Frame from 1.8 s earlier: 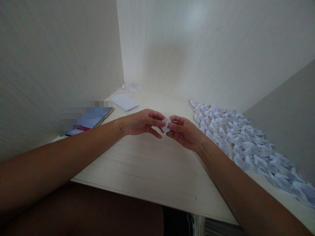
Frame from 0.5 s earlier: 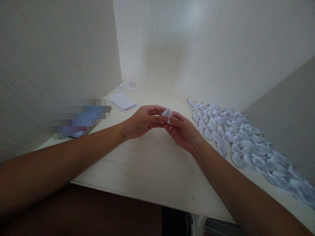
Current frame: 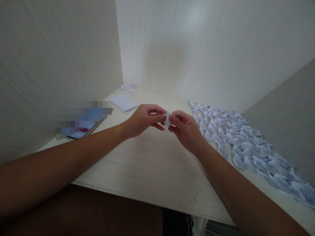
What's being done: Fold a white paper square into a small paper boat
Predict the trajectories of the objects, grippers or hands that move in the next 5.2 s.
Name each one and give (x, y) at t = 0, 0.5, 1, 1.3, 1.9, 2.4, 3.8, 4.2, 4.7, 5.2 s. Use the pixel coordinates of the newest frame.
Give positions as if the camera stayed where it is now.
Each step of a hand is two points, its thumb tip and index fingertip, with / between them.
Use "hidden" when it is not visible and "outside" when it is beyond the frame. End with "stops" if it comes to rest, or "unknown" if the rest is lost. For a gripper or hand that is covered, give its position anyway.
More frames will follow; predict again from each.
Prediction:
small folded white paper: (168, 119) (168, 120) (169, 119) (169, 116) (169, 114) (169, 112) (165, 118) (170, 120) stops
left hand: (171, 118)/(167, 116) (172, 117)/(169, 118) (178, 118)/(169, 117) (175, 114)/(165, 114) (173, 118)/(169, 111) (171, 118)/(172, 111) (168, 115)/(167, 113) (176, 117)/(167, 118) (165, 116)/(162, 118) (168, 116)/(162, 121)

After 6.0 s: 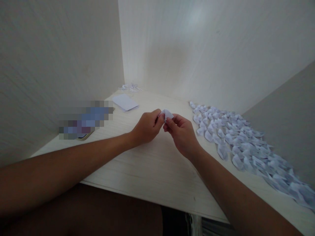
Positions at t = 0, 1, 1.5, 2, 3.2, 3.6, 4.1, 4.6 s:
small folded white paper: (167, 116) (167, 116) (166, 117) (167, 120) (165, 126) (165, 121) (168, 122) (167, 118)
left hand: (166, 114)/(159, 122) (164, 115)/(157, 123) (163, 115)/(159, 124) (165, 119)/(159, 127) (166, 123)/(162, 123) (164, 118)/(160, 117) (165, 130)/(165, 127) (169, 120)/(164, 120)
right hand: (163, 116)/(164, 120) (162, 119)/(164, 120) (167, 116)/(166, 117) (166, 118)/(165, 119) (166, 122)/(165, 124) (165, 118)/(166, 121) (171, 122)/(168, 120) (165, 122)/(168, 119)

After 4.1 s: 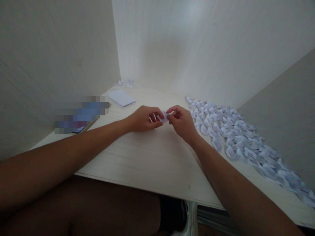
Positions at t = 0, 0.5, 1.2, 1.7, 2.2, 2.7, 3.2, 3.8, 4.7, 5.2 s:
small folded white paper: (164, 117) (163, 112) (163, 114) (159, 127) (161, 118) (161, 116) (162, 113) (164, 108) (162, 114) (164, 118)
left hand: (161, 124)/(162, 121) (165, 114)/(160, 114) (163, 111)/(161, 114) (163, 125)/(158, 126) (163, 120)/(159, 120) (161, 116)/(157, 117) (165, 117)/(160, 115) (166, 114)/(160, 110) (163, 120)/(160, 115) (165, 119)/(160, 119)
right hand: (167, 117)/(164, 114) (161, 116)/(165, 113) (159, 112)/(164, 116) (160, 127)/(162, 127) (160, 118)/(165, 119) (163, 116)/(167, 116) (163, 116)/(167, 112) (162, 112)/(167, 110) (162, 119)/(165, 117) (163, 121)/(165, 120)

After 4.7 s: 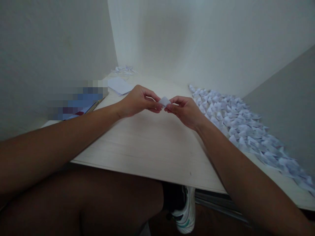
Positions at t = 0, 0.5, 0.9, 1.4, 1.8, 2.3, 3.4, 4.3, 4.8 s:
small folded white paper: (164, 102) (166, 106) (169, 100) (170, 95) (167, 96) (157, 106) (168, 98) (166, 101) (166, 101)
left hand: (165, 108)/(161, 103) (167, 107)/(161, 107) (168, 102)/(163, 102) (165, 99)/(164, 103) (166, 100)/(168, 101) (159, 101)/(159, 104) (168, 97)/(163, 100) (167, 102)/(164, 103) (166, 101)/(164, 100)
right hand: (164, 107)/(167, 106) (166, 109)/(167, 108) (164, 105)/(169, 101) (171, 97)/(173, 100) (167, 103)/(166, 107) (163, 106)/(159, 111) (168, 98)/(171, 101) stops

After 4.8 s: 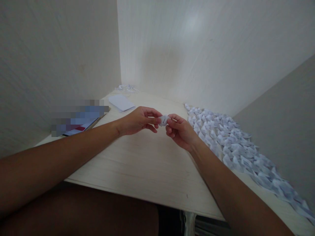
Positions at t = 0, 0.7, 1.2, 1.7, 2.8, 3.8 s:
left hand: (164, 121)/(162, 119) (159, 128)/(159, 128) (158, 124)/(159, 125) (160, 122)/(160, 122) (164, 123)/(157, 123) (169, 127)/(165, 125)
right hand: (166, 119)/(168, 119) (160, 129)/(163, 126) (158, 128)/(160, 125) (164, 122)/(162, 122) (163, 123)/(164, 122) (169, 125)/(169, 125)

